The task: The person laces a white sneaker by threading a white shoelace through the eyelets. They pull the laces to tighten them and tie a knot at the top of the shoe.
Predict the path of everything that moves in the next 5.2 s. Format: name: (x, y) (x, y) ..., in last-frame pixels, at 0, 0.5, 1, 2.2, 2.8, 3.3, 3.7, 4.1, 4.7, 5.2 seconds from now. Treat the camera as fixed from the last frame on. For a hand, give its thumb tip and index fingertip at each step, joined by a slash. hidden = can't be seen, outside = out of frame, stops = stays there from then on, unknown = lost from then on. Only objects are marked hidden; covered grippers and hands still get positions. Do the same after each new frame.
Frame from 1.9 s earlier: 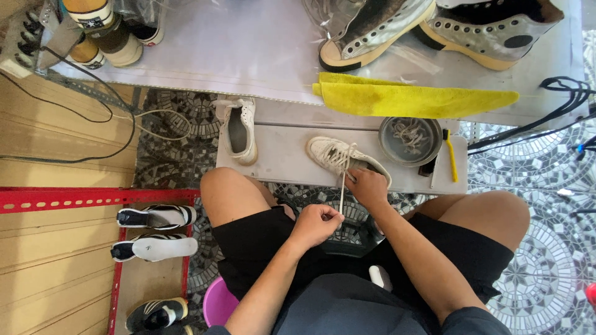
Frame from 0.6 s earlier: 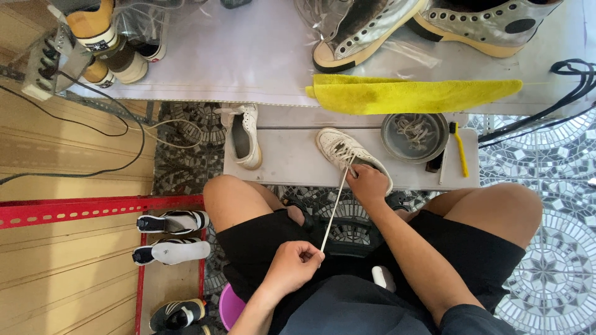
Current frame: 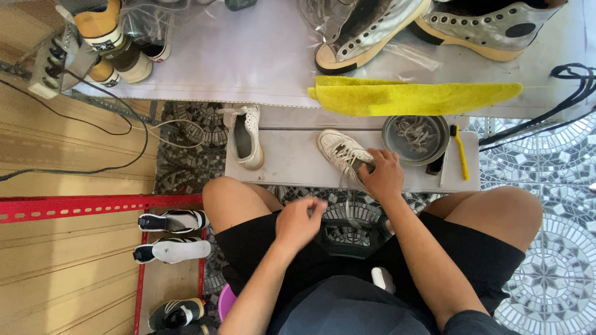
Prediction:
left hand: (324, 204)/(321, 208) (347, 176)/(331, 162) (345, 172)/(331, 163) (339, 182)/(327, 161) (338, 183)/(329, 152) (333, 177)/(329, 162) (350, 180)/(345, 183) (348, 177)/(347, 181) (342, 176)/(339, 179) (346, 174)/(343, 177)
right hand: (363, 165)/(367, 153) (358, 177)/(362, 172) (359, 173)/(364, 167) (358, 180)/(365, 184) (360, 168)/(363, 174) (363, 168)/(361, 174) (363, 165)/(360, 170) (363, 165)/(360, 171) (364, 165)/(359, 170) (362, 164)/(365, 175)

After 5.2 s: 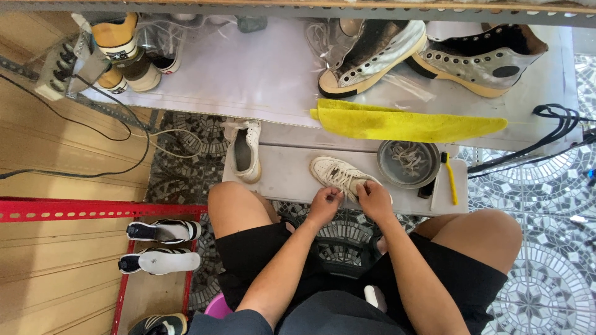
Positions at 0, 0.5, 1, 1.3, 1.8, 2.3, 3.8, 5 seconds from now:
white shoelace: (341, 181) (341, 181) (344, 181) (344, 180) (344, 180) (346, 180) (329, 189) (348, 196)
left hand: (342, 192)/(340, 195) (341, 191)/(338, 197) (349, 200)/(342, 202) (347, 193)/(343, 196) (347, 193)/(344, 193) (345, 192)/(347, 197) (276, 185)/(277, 204) (304, 201)/(315, 190)

